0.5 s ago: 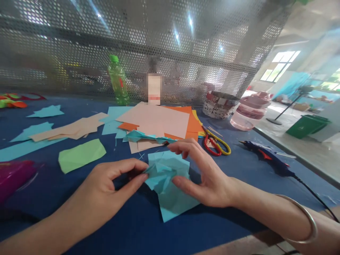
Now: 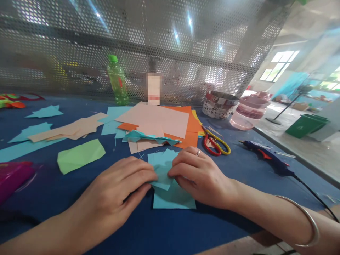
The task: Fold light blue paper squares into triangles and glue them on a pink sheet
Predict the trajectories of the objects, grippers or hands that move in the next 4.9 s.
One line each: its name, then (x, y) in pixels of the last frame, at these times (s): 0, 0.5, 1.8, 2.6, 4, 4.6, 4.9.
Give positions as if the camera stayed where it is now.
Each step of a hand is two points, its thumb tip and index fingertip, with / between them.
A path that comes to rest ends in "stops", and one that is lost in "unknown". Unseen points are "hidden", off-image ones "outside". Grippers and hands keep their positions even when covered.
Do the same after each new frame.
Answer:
small folded light blue paper: (164, 172) (163, 177) (160, 174) (159, 174) (160, 182) (156, 177) (156, 176)
left hand: (149, 181)/(158, 182) (153, 181)/(162, 185) (152, 178)/(153, 176) (149, 174)/(151, 177) (158, 185)/(155, 186) (152, 174)/(147, 178) (151, 175)/(147, 180)
right hand: (176, 170)/(170, 178) (169, 183)/(169, 182) (166, 176)/(171, 175) (167, 175)/(173, 175) (164, 187)/(169, 185) (163, 186)/(163, 179) (161, 187)/(161, 180)

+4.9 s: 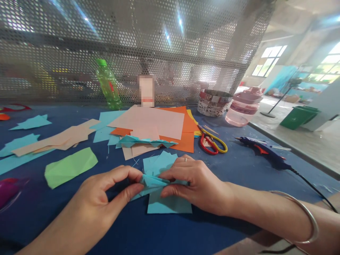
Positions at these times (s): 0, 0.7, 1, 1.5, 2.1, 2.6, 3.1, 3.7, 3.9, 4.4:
small folded light blue paper: (152, 183) (152, 184) (155, 187) (153, 193) (153, 196) (154, 185) (153, 184) (149, 187) (149, 185) (155, 182)
left hand: (146, 182)/(143, 187) (144, 185)/(141, 187) (145, 188)/(145, 189) (150, 195)/(150, 208) (148, 194)/(137, 211) (147, 189)/(137, 204) (137, 189)/(131, 206) (149, 190)/(148, 188) (149, 187)/(144, 201) (147, 189)/(148, 191)
right hand: (157, 195)/(157, 186) (159, 188)/(166, 198) (156, 200)/(156, 183) (156, 197)/(165, 204) (157, 198)/(171, 205) (159, 188)/(168, 196) (161, 183)/(172, 193) (158, 188)/(163, 196) (158, 188)/(157, 188) (166, 188)/(159, 183)

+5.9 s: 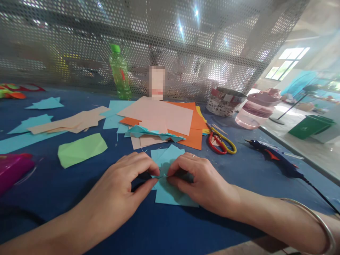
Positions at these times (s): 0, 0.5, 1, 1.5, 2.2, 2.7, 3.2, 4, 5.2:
left hand: (155, 174)/(157, 178) (153, 175)/(156, 184) (150, 173)/(150, 189) (147, 175)/(150, 189) (153, 175)/(162, 184) (152, 176)/(163, 186) (149, 183)/(161, 190) (146, 195)/(161, 187) (149, 196)/(164, 192)
right hand: (172, 178)/(171, 181) (177, 178)/(175, 187) (179, 179)/(169, 182) (178, 178)/(169, 185) (176, 178)/(165, 185) (174, 179)/(165, 185) (179, 181)/(166, 188) (178, 181)/(176, 191) (180, 182)/(178, 191)

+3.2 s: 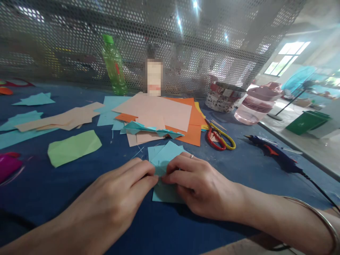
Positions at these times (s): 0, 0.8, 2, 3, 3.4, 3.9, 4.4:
left hand: (145, 181)/(158, 188) (141, 194)/(158, 185) (145, 195)/(161, 190) (138, 192)/(159, 186) (138, 192)/(158, 189) (141, 192)/(159, 189) (143, 195)/(163, 189)
right hand: (177, 179)/(163, 186) (175, 179)/(173, 188) (177, 179)/(175, 189) (178, 184)/(169, 188) (177, 183)/(173, 186) (177, 180)/(170, 186) (179, 181)/(170, 189)

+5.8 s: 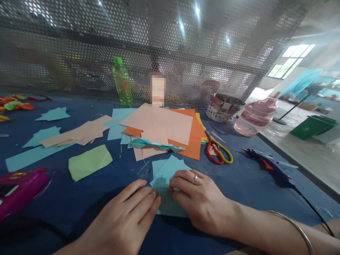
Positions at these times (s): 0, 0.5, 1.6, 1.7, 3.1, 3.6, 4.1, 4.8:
small folded light blue paper: (162, 185) (162, 186) (163, 185) (163, 188) (159, 194) stops
long strip of folded light blue triangles: (156, 145) (156, 145) (156, 145) (156, 145) (154, 142) (152, 143) (143, 147) (135, 158)
dark blue hot glue gun: (268, 163) (268, 163) (268, 163) (268, 163) (262, 156) (261, 157) (262, 150) (190, 137)
left hand: (152, 216)/(162, 206) (153, 213)/(163, 206) (143, 205)/(164, 200) (139, 197)/(163, 192) (174, 147)/(174, 138) (172, 149)/(172, 139) (164, 157)/(164, 147) (156, 160)/(153, 159)
right hand: (178, 196)/(173, 201) (177, 195)/(175, 203) (180, 187)/(170, 190) (177, 181)/(168, 181) (262, 157)/(271, 161) (257, 157)/(270, 174) (257, 155)/(258, 154) (194, 146)/(197, 139)

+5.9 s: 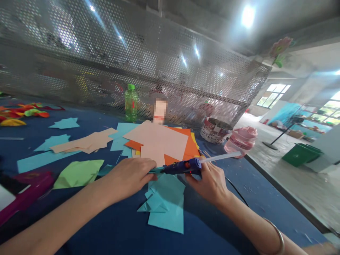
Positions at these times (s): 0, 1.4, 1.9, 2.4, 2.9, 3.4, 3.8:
dark blue hot glue gun: (184, 167) (184, 168) (183, 169) (185, 165) (189, 165) (244, 169) hidden
left hand: (152, 175)/(148, 177) (150, 173)/(148, 175) (150, 172)/(149, 175) (151, 169)/(147, 173) (151, 168)/(147, 172) (153, 169)/(151, 170) (154, 168)/(153, 168)
right hand: (190, 169)/(190, 164) (191, 169)/(187, 164) (190, 169)/(187, 165) (192, 165)/(189, 162) (198, 167)/(195, 162) (241, 176)/(247, 177) unknown

